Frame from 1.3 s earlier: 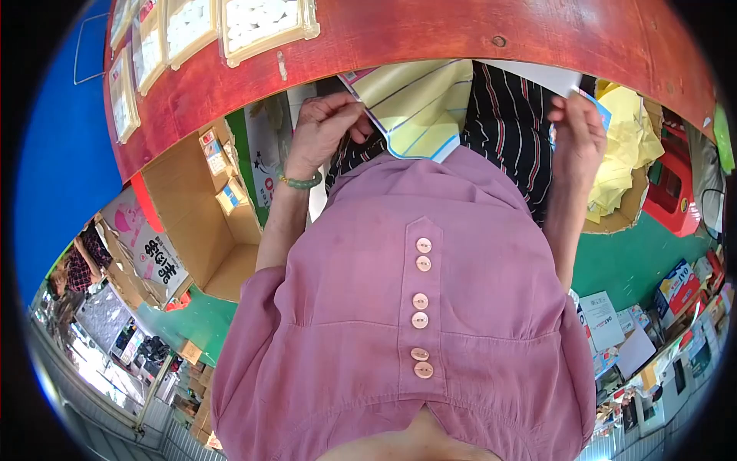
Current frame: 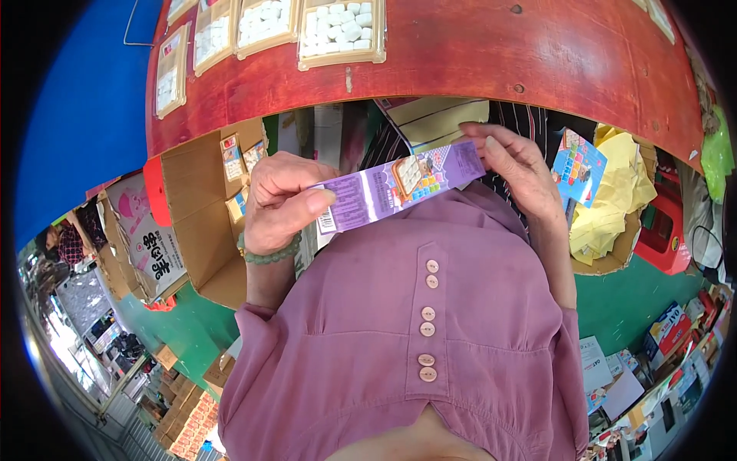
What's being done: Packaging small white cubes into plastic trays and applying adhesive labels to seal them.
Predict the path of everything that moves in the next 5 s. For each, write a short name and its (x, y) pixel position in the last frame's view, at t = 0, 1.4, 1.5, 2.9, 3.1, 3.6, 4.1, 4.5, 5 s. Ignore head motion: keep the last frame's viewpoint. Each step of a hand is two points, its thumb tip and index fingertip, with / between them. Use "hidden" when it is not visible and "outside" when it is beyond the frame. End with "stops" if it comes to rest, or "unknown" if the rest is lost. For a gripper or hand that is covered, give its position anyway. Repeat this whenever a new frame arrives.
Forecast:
purple label strip: (401, 184) (284, 45) (288, 42) (450, 4) (449, 5) (452, 6) (450, 10) (459, 74) (448, 96)
beige plastic tray of white cubes: (342, 23) (364, 20) (370, 21) (440, 24) (440, 24) (439, 25) (438, 29) (445, 87) (440, 108)
left hand: (327, 199)/(325, 211) (210, 76)/(227, 59) (214, 73)/(231, 56) outside/(380, 3) outside/(372, 4) outside/(376, 3) (421, 5)/(381, 1) (422, 65)/(381, 60) (426, 79)/(383, 70)
right hand: (475, 147)/(469, 142) outside outside (511, 20)/(519, 25) (510, 21)/(521, 25) (504, 24)/(520, 25) (499, 24)/(527, 24) (511, 102)/(526, 99) (486, 128)/(478, 118)

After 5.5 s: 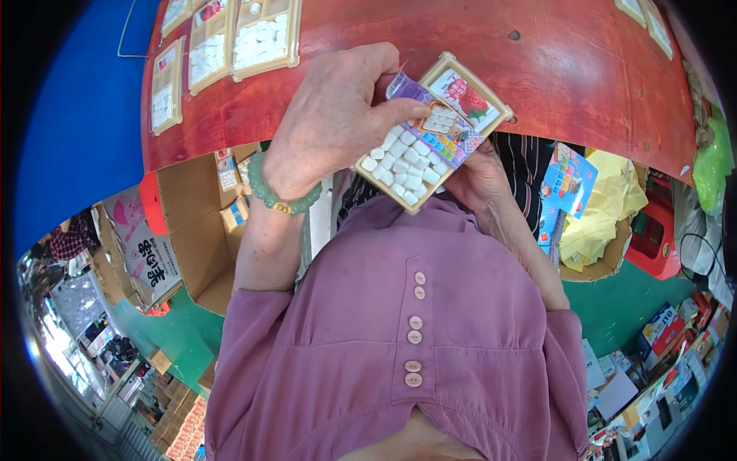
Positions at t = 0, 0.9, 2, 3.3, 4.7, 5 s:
purple label strip: (441, 122) (439, 123) (457, 165) (455, 254) (436, 259) (440, 258)
beige plastic tray of white cubes: (431, 133) (430, 134) (462, 163) (461, 281) stops
left hand: (416, 108)/(379, 96) (419, 108)/(374, 99) (447, 170)/(427, 139) (453, 240)/(451, 229) (428, 266)/(444, 246) (432, 266)/(452, 229)
right hand: (454, 144)/(441, 113) (471, 157)/(470, 149) (473, 197)/(467, 158) (468, 303)/(456, 276) (468, 286)/(449, 268) (467, 284)/(446, 271)

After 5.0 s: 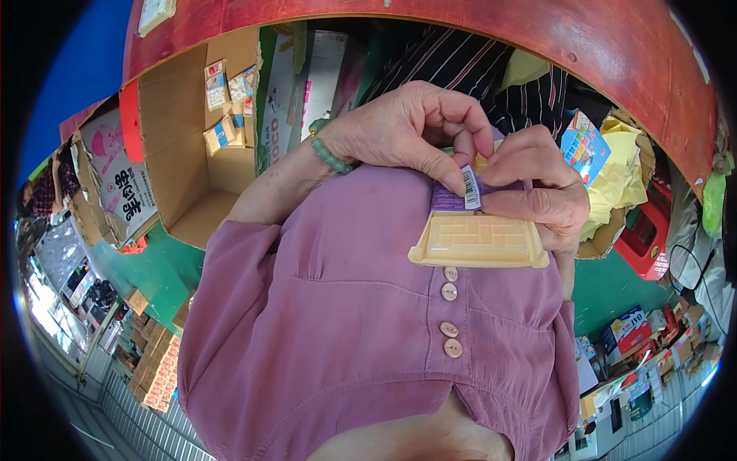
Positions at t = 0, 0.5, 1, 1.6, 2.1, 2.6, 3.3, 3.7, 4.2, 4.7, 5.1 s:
purple label strip: (456, 194) (485, 150) (511, 107) (480, 94) (368, 80) (239, 130) hidden hidden hidden hidden hidden
beige plastic tray of white cubes: (478, 221) (507, 195) (528, 96) (481, 82) (358, 77) (250, 125) stops
label sheet with yellow backing: (524, 69) (524, 69) (524, 69) (524, 69) (524, 69) (524, 69) (533, 83) (463, 74) (436, 69) (438, 76) (448, 75)
left hand: (462, 194)/(488, 157) (492, 160)/(502, 135) (499, 116)/(504, 88) (468, 101)/(465, 79) (341, 97)/(346, 82) (194, 135)/(185, 134) (482, 36)/(489, 42) (447, 80)/(452, 74) (433, 99)/(442, 88) (390, 45)/(395, 37) (440, 96)/(444, 83)
right hand: (496, 225)/(481, 202) (509, 207)/(510, 175) (532, 115)/(548, 68) (500, 102)/(487, 74) (433, 128)/(416, 66) (508, 109)/(500, 91) (531, 73)/(543, 68) (453, 125)/(457, 108) (449, 99)/(459, 55) (460, 109)/(465, 79) (470, 64)/(477, 53)

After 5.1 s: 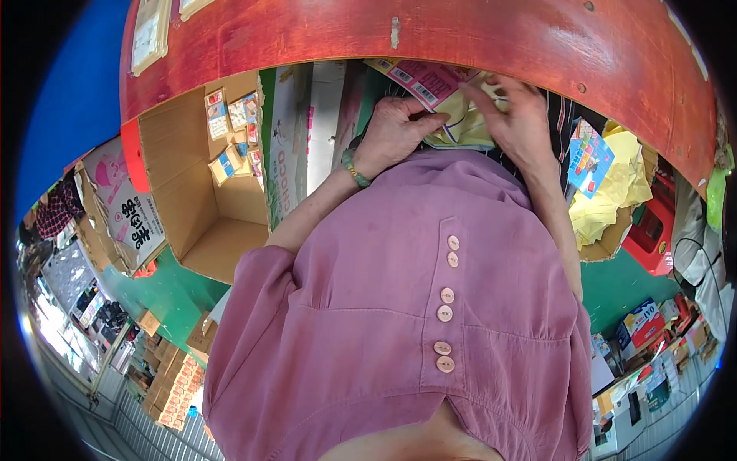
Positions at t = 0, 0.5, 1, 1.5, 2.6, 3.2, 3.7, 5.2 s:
pink label strip: hidden hidden hidden (459, 100) (486, 98) (489, 100) (488, 98) (655, 215)
label sheet with yellow backing: (451, 104) (442, 103) (444, 104) (452, 99) (479, 95) (474, 90) (467, 87) (430, 80)
left hand: (443, 123)/(446, 107) (395, 83)/(404, 81) (408, 90)/(417, 85) (440, 107)/(449, 106) (467, 129)/(470, 132) (464, 138)/(469, 141) (465, 135)/(469, 138) (359, 76)/(365, 73)
right hand: (472, 89)/(479, 77) (457, 97)/(452, 69) (458, 106)/(459, 73) (476, 123)/(479, 92) (492, 139)/(487, 128) (493, 146)/(486, 135) (483, 144)/(483, 132) (657, 273)/(659, 262)

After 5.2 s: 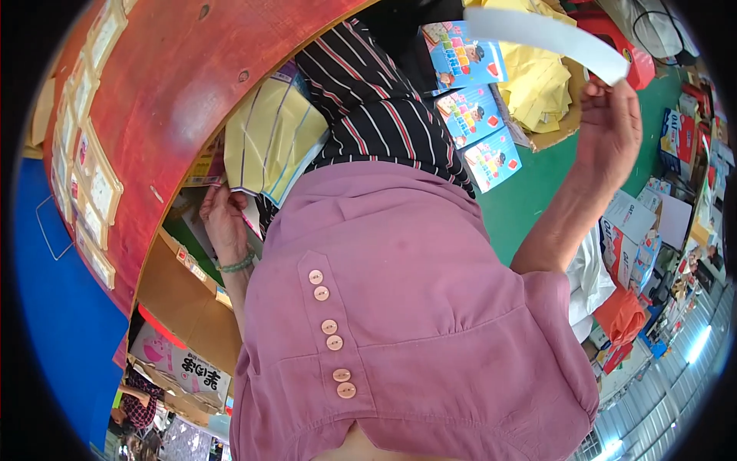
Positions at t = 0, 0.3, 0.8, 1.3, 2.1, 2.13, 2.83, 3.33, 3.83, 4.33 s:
beige plastic tray of white cubes: (99, 171) (99, 171) (99, 171) (99, 171) (99, 171) (99, 171) (95, 168) (128, 141) (142, 141) (142, 141)
pink label strip: (548, 35) (599, 18) (612, 13) hidden (134, 87) (137, 85) (125, 104) (188, 76) (131, 124) (136, 117)
label sheet with yellow backing: (267, 138) (280, 138) (269, 126) (287, 137) stops
left hand: (223, 184)/(225, 178) (245, 169)/(249, 170) (286, 155)/(286, 158) (223, 200)/(231, 199) (118, 174)/(121, 164) (117, 177)/(121, 167) (106, 162)/(111, 165) (148, 142)/(142, 139) (104, 151)/(109, 155) (110, 138)/(117, 143)
right hand: (614, 90)/(604, 76) (655, 106)/(645, 79) (661, 101)/(652, 78) unknown

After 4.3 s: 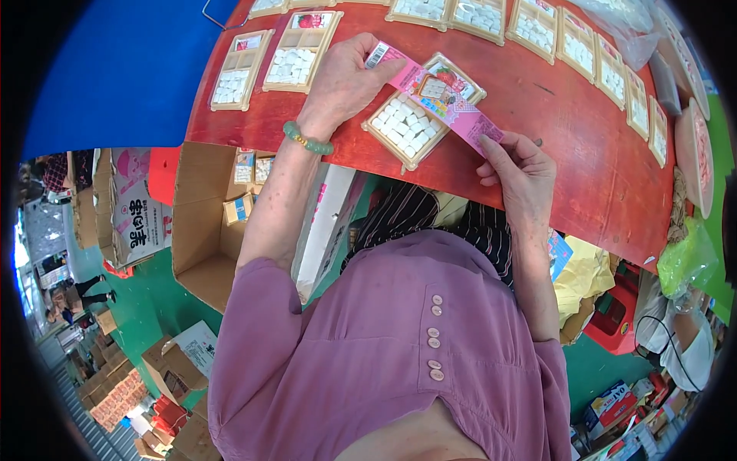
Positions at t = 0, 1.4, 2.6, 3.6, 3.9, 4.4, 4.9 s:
beige plastic tray of white cubes: (424, 112) (427, 115) (481, 199) (489, 212) (482, 216) (458, 252) (456, 257)
pink label strip: (438, 95) (437, 102) (488, 188) (502, 203) (493, 206) (457, 249) (457, 252)
left hand: (400, 62)/(387, 65) (421, 77)/(392, 60) (476, 169)/(459, 145) (476, 193)/(450, 167) (464, 206)/(445, 179) (427, 238)/(417, 216) (428, 242)/(415, 224)
right hand: (486, 139)/(483, 136) (474, 146)/(475, 140) (503, 227)/(499, 215) (519, 231)/(517, 195) (522, 230)/(517, 190) (490, 254)/(467, 218) (469, 243)/(456, 222)

